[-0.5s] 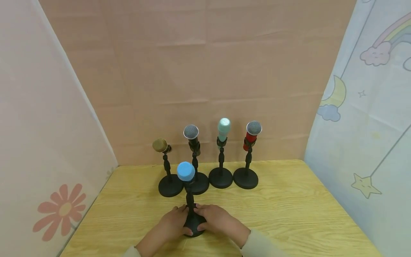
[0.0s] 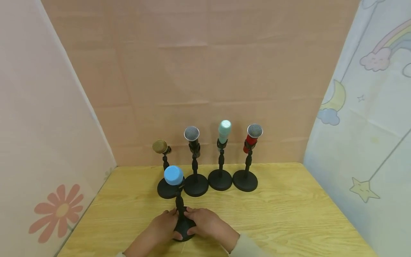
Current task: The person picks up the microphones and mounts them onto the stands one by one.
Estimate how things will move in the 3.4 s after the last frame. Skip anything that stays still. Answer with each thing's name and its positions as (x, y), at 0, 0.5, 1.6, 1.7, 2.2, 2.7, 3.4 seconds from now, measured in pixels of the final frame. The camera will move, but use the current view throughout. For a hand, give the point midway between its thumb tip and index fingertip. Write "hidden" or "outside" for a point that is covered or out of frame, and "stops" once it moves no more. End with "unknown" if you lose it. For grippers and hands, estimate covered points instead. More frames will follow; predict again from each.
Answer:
black stand with blue microphone: (179, 203) (169, 202) (148, 194) (146, 193) (142, 188) (140, 184) (139, 183)
left hand: (183, 229) (174, 228) (156, 221) (155, 219) (150, 214) (147, 208) (159, 215)
right hand: (187, 227) (177, 226) (158, 220) (157, 219) (152, 214) (150, 208) (164, 199)

